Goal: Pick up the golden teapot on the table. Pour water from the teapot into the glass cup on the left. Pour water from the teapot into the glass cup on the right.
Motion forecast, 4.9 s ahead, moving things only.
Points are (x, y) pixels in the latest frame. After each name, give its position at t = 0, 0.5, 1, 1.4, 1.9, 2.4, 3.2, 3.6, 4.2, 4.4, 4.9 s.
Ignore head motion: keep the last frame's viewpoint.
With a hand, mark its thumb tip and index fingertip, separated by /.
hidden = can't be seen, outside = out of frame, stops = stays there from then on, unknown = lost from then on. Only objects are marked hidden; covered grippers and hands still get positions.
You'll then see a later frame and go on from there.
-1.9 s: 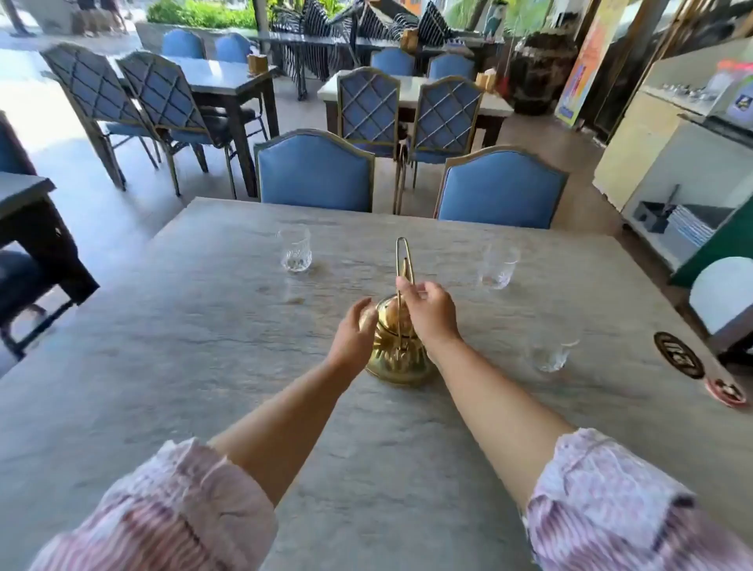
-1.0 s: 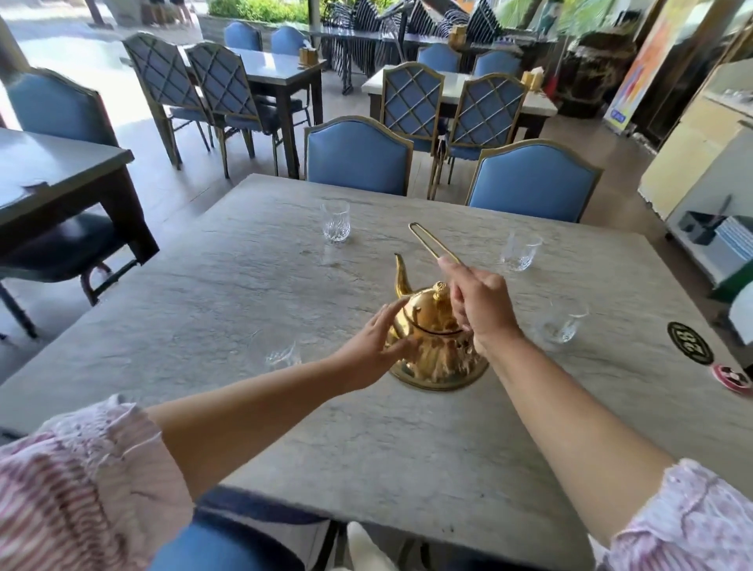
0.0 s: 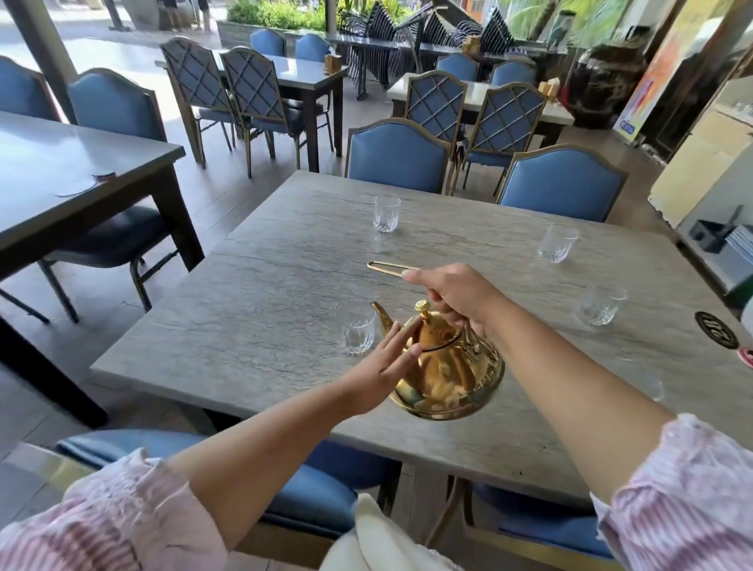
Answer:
golden teapot: (445, 369) (446, 364) (450, 361) (451, 360) (451, 359) (451, 359) (448, 373) (486, 392) outside outside outside
left hand: (423, 346)/(422, 315) (424, 348)/(419, 313) (423, 345)/(418, 311) (425, 344)/(419, 308) (425, 343)/(419, 307) (423, 343)/(417, 307) (428, 354)/(424, 318) (480, 375)/(482, 329) outside outside outside
right hand: (404, 271)/(436, 291) (386, 272)/(423, 286) (382, 271)/(416, 284) (383, 270)/(416, 282) (379, 270)/(411, 282) (377, 271)/(410, 284) (408, 277)/(440, 302) (511, 288)/(537, 339) outside outside outside

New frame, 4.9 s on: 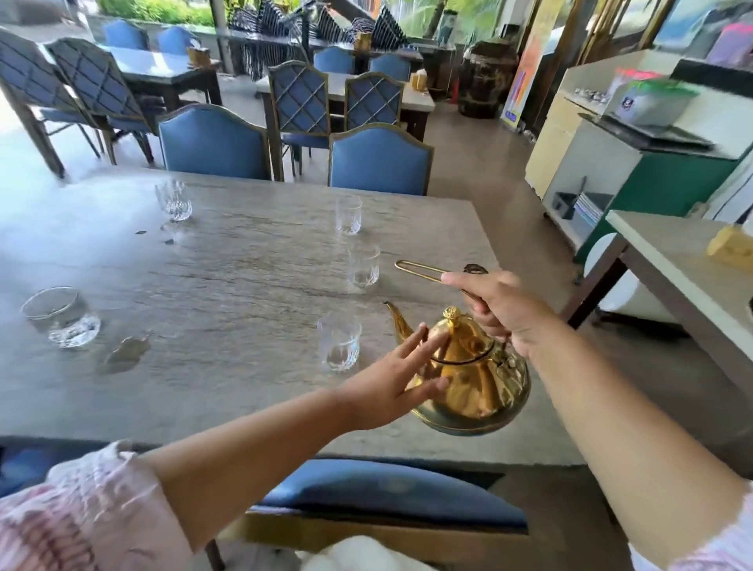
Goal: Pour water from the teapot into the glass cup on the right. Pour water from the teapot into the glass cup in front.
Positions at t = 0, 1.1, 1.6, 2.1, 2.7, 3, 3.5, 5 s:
golden teapot: (467, 379) (422, 370) (423, 373) (423, 372) (433, 366) (436, 367) (425, 380) (682, 347)
left hand: (446, 383)/(452, 328) (396, 388)/(397, 330) (394, 381)/(399, 332) (393, 380)/(398, 331) (402, 373)/(407, 322) (404, 374)/(410, 324) (401, 385)/(408, 336) (668, 350)/(650, 317)
right hand: (441, 273)/(482, 304) (348, 283)/(390, 300) (348, 287)/(388, 303) (344, 288)/(383, 304) (353, 278)/(396, 291) (354, 278)/(399, 293) (366, 283)/(403, 305) (670, 278)/(710, 300)

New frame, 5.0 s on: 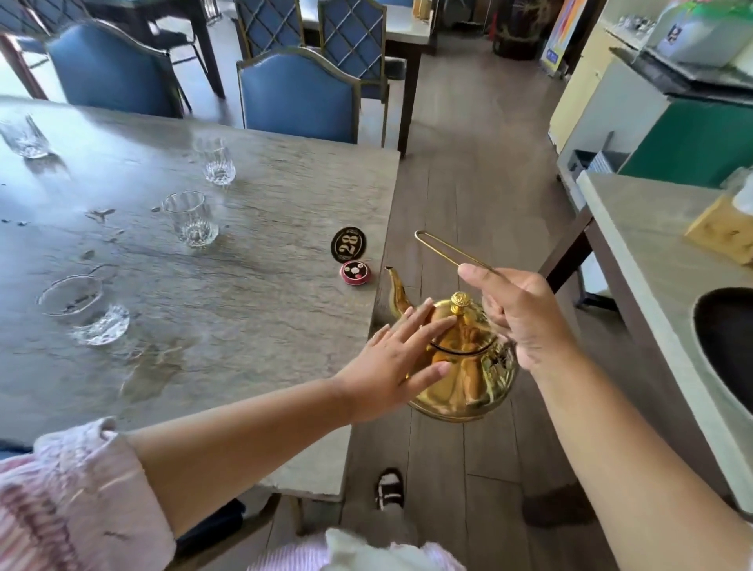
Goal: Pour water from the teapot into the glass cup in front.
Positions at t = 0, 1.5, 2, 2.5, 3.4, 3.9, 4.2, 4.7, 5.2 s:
golden teapot: (462, 365) (292, 144) (272, 137) (272, 140) (273, 136) (275, 129) (276, 122) (275, 139) (289, 150)
left hand: (451, 365)/(456, 316) (288, 156)/(256, 145) (269, 142)/(230, 134) (264, 148)/(227, 139) (265, 144)/(226, 135) (267, 138)/(229, 129) (268, 128)/(228, 120) (268, 143)/(230, 135) (280, 149)/(244, 137)
right hand: (461, 264)/(500, 301) (230, 105)/(247, 117) (186, 110)/(212, 113) (179, 120)/(209, 114) (181, 119)/(210, 111) (182, 112)/(212, 103) (180, 102)/(210, 98) (183, 115)/(210, 115) (227, 96)/(249, 107)

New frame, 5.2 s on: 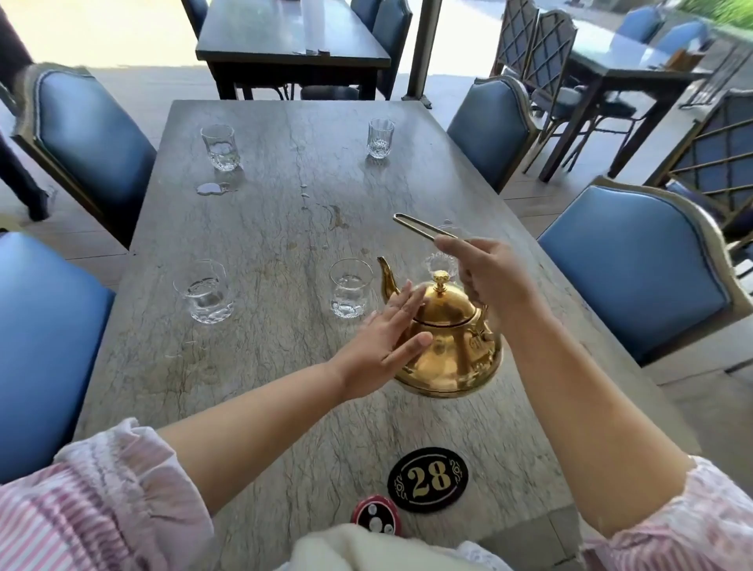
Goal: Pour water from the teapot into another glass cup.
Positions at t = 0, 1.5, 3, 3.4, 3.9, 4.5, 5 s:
golden teapot: (447, 341) (570, 258) (582, 250) (589, 245) (591, 240) (575, 253) (570, 270)
left hand: (432, 334)/(427, 282) (568, 255)/(526, 229) (569, 252)/(539, 215) (576, 247)/(544, 212) (573, 242)/(541, 209) (560, 254)/(533, 220) (564, 262)/(534, 229)
right hand: (434, 238)/(452, 265) (525, 183)/(520, 198) (513, 180)/(517, 191) (518, 175)/(525, 186) (519, 170)/(524, 178) (511, 182)/(512, 193) (536, 188)/(535, 206)

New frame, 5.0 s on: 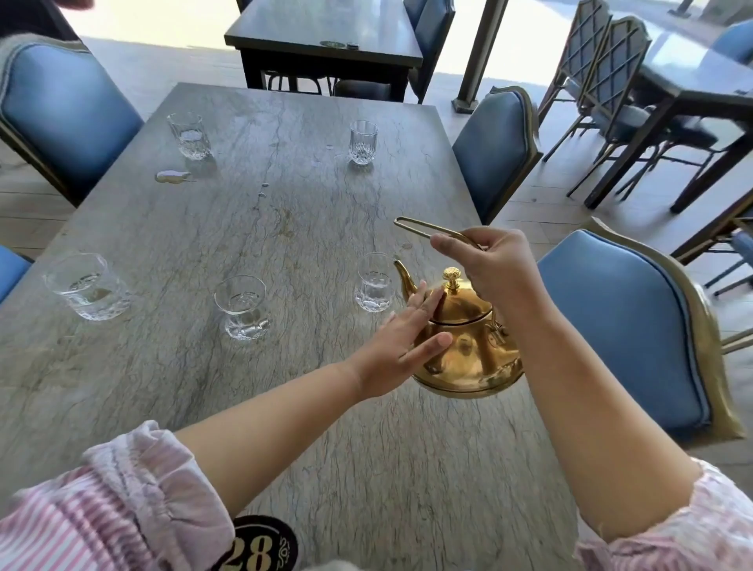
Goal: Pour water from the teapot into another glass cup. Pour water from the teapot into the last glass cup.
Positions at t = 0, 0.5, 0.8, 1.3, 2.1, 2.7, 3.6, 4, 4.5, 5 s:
golden teapot: (465, 341) (436, 425) (393, 521) outside outside outside outside outside (21, 69) (45, 21)
left hand: (452, 332)/(444, 279) (426, 413)/(426, 345) (385, 510)/(382, 421) outside/(156, 503) outside outside outside outside/(0, 98) (30, 69)/(76, 56) (54, 20)/(86, 7)
right hand: (430, 231)/(441, 252) (436, 318)/(447, 346) (386, 403)/(400, 416) (69, 506)/(127, 534) outside outside outside outside outside/(18, 4) outside

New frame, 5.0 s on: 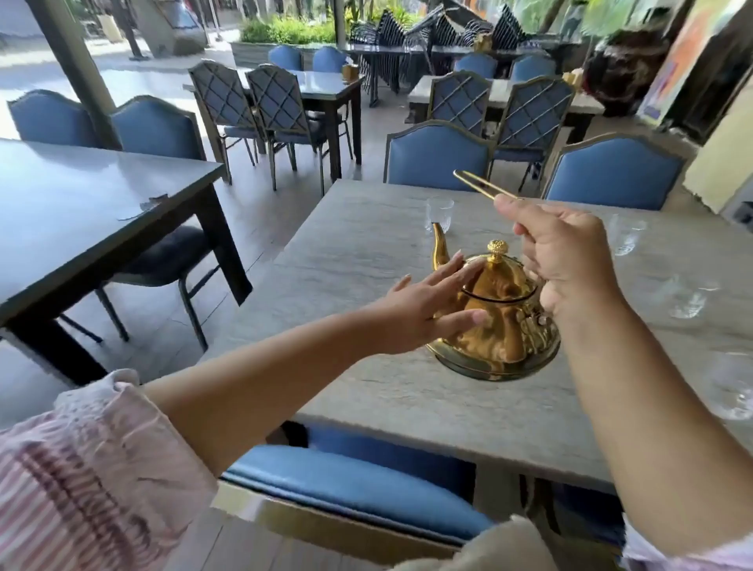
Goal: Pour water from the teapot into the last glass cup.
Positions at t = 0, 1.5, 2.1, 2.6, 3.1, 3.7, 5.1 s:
golden teapot: (495, 320) (237, 250) (319, 201) (371, 188) (394, 186) (399, 184) (396, 175)
left hand: (482, 314)/(484, 256) (237, 246)/(272, 227) (319, 198)/(349, 189) (370, 186)/(400, 179) (394, 174)/(421, 176) (398, 172)/(423, 171) (393, 159)/(422, 163)
right hand: (502, 189)/(516, 224) (262, 183)/(257, 203) (346, 149)/(342, 169) (403, 144)/(402, 150) (425, 142)/(431, 150) (426, 139)/(440, 146) (424, 134)/(433, 139)

